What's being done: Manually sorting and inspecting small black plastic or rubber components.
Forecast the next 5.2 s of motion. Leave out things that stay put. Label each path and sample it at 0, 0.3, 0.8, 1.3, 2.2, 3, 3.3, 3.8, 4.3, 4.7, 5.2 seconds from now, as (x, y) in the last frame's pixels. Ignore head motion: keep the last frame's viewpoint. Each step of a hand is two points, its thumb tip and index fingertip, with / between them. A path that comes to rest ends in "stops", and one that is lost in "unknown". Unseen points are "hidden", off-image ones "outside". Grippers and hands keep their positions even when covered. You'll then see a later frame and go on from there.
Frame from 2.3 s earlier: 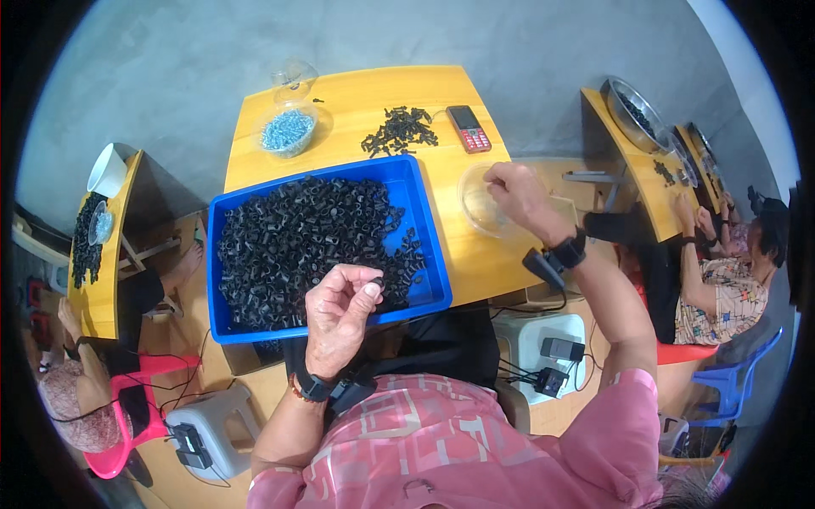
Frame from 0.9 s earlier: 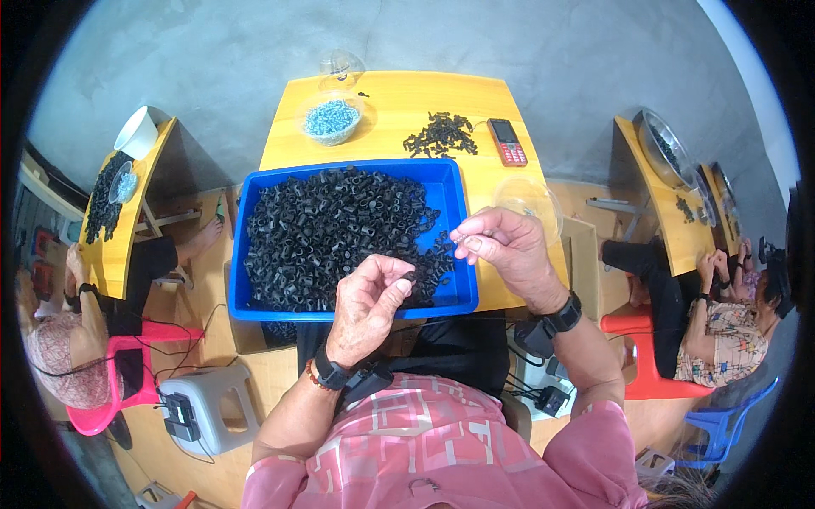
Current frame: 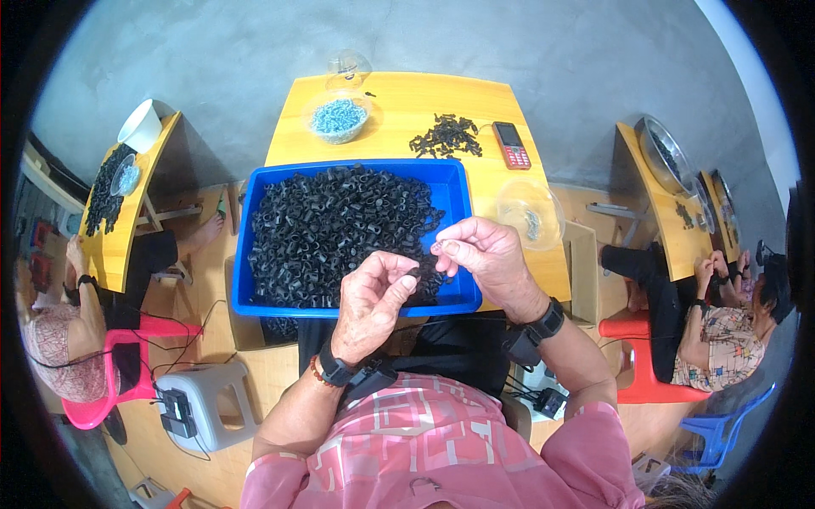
small steel nail: (434, 247) (421, 264) hidden hidden hidden hidden hidden (416, 260) (413, 262) (415, 262) hidden
right hand: (443, 247)/(440, 239) (429, 265)/(428, 257) (429, 273)/(419, 263) (425, 272)/(415, 261) (431, 275)/(424, 269) (424, 273)/(416, 264) (421, 272)/(417, 261) (425, 270)/(424, 262) (417, 268)/(418, 258) (423, 271)/(418, 261) (425, 270)/(413, 262)

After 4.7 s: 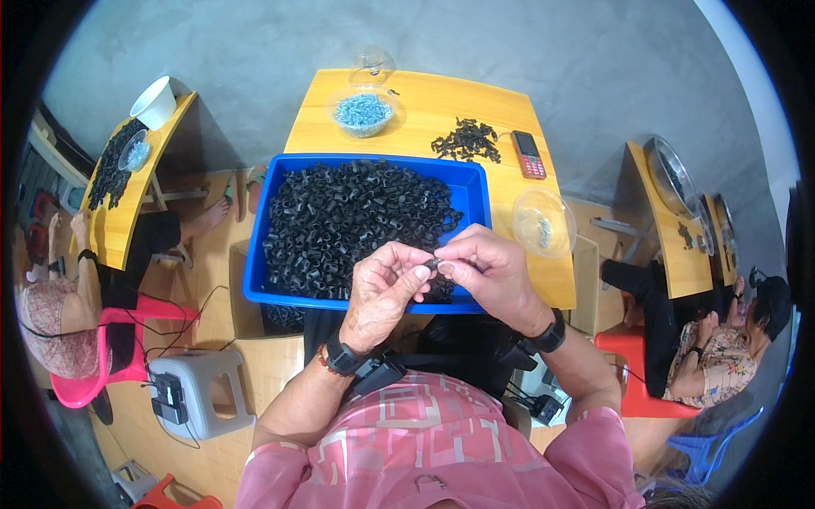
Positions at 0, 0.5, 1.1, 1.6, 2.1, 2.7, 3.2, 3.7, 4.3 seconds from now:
small black plastic clip: (430, 265) (430, 267) (412, 252) (409, 251) (415, 254) (419, 256) (419, 258) (427, 263) (436, 269)
small steel nail: (437, 260) hidden hidden hidden (434, 227) (421, 249) hidden hidden hidden
left hand: (427, 268)/(426, 260) (425, 268)/(424, 260) (410, 258)/(411, 245) (406, 253)/(407, 243) (414, 258)/(415, 248) (419, 263)/(417, 253) (419, 263)/(418, 254) (418, 262)/(421, 260) (428, 272)/(432, 270)
right hand: (443, 269)/(441, 258) (446, 268)/(436, 259) (483, 216)/(479, 203) (465, 243)/(464, 244) (443, 238)/(440, 231) (432, 255)/(423, 245) (434, 259)/(423, 248) (441, 284)/(427, 247) (430, 292)/(450, 274)

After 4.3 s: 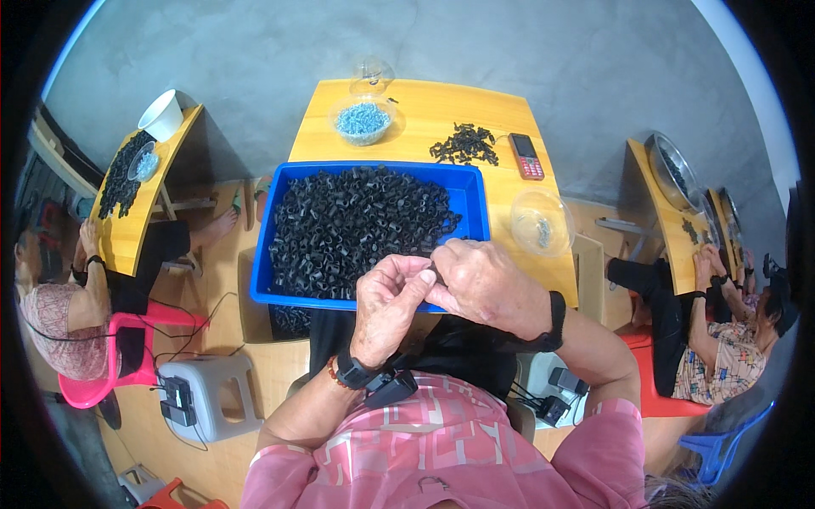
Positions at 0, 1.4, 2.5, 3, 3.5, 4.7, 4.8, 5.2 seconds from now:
small black plastic clip: (433, 268) (425, 290) (420, 292) (418, 291) (421, 288) stops
left hand: (425, 271)/(430, 270) (424, 297)/(426, 297) (411, 299)/(417, 297) (414, 299)/(416, 289) (407, 292)/(413, 283) (414, 295)/(418, 288) stops
right hand: (428, 290)/(447, 273) (422, 311)/(431, 286) (417, 315)/(425, 291) (430, 298)/(423, 284) (432, 280)/(426, 277) (435, 291)/(432, 285) stops

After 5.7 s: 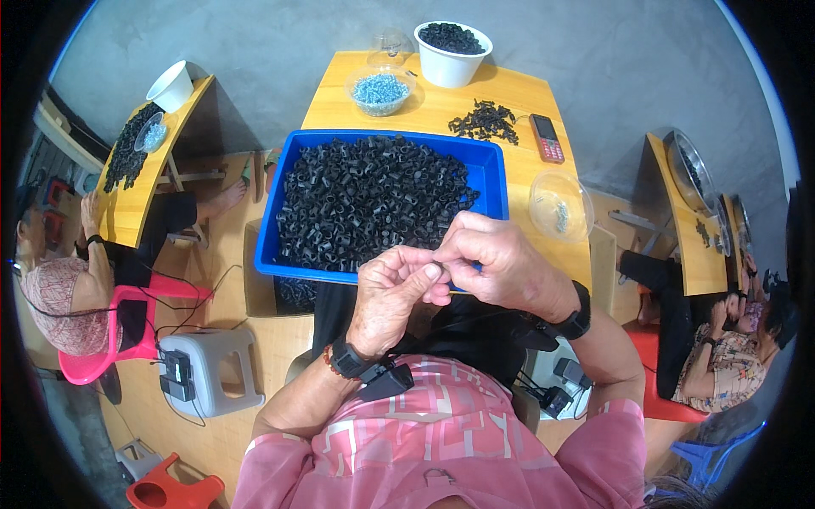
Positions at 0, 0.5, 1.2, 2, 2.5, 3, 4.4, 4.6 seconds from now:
left hand: (432, 267)/(438, 258) (427, 266)/(431, 262) (435, 261)/(440, 256) (433, 264)/(432, 263) (431, 263)/(430, 260) (251, 258)/(258, 255) (295, 260)/(299, 246) (412, 253)/(412, 244)
right hand: (450, 264)/(449, 262) (447, 267)/(437, 248) (439, 278)/(456, 258) (427, 273)/(440, 252) (425, 272)/(439, 258) (497, 200)/(498, 184) (452, 248)/(455, 238) (435, 271)/(444, 264)

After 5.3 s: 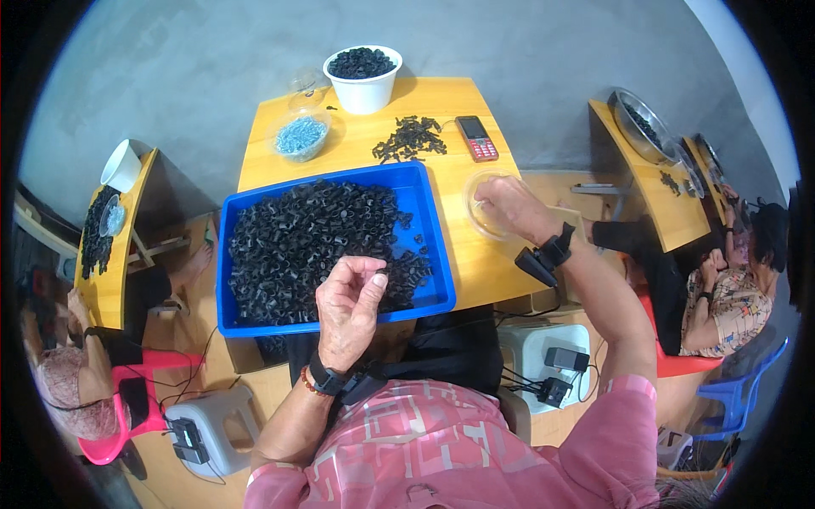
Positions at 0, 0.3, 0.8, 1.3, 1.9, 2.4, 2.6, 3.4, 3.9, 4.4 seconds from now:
small steel nail: hidden hidden (465, 213) (439, 235) (406, 253) (380, 266) stops
right hand: (488, 199)/(485, 199) (486, 203)/(486, 203) (475, 213)/(478, 207) (450, 237)/(450, 228) (399, 277)/(392, 271) (392, 271)/(391, 266) stops

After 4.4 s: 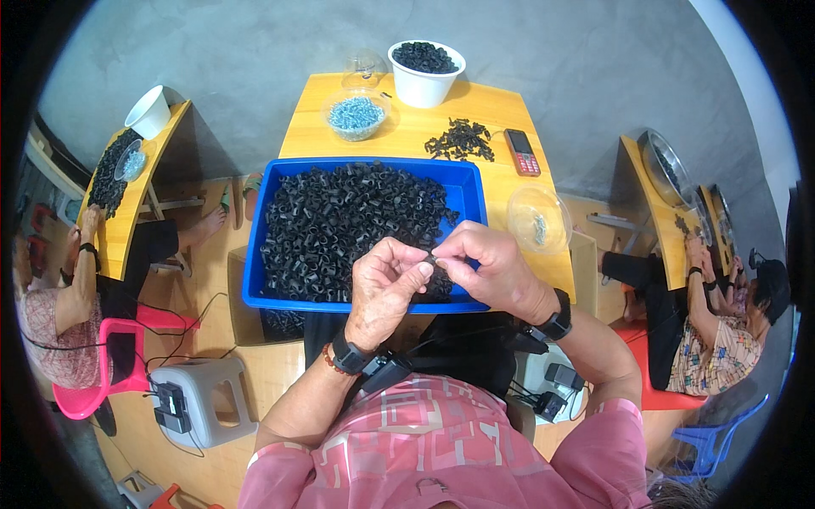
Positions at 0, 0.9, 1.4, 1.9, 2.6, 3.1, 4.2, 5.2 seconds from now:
small black plastic clip: (430, 261) (402, 246) (413, 247) (414, 247) (416, 248) (417, 248) (418, 251) (426, 257)
small steel nail: (433, 257) hidden hidden (441, 239) (420, 234) (418, 242) hidden hidden
left hand: (429, 266)/(423, 259) (405, 248)/(398, 239) (416, 250)/(412, 240) (417, 252)/(413, 239) (416, 253)/(414, 242) (420, 257)/(416, 246) (415, 253)/(414, 250) (426, 264)/(425, 266)
right hand: (444, 261)/(443, 255) (457, 219)/(458, 218) (454, 229)/(451, 222) (451, 246)/(447, 240) (425, 232)/(421, 226) (427, 245)/(424, 236) (424, 271)/(422, 236) (424, 275)/(428, 247)

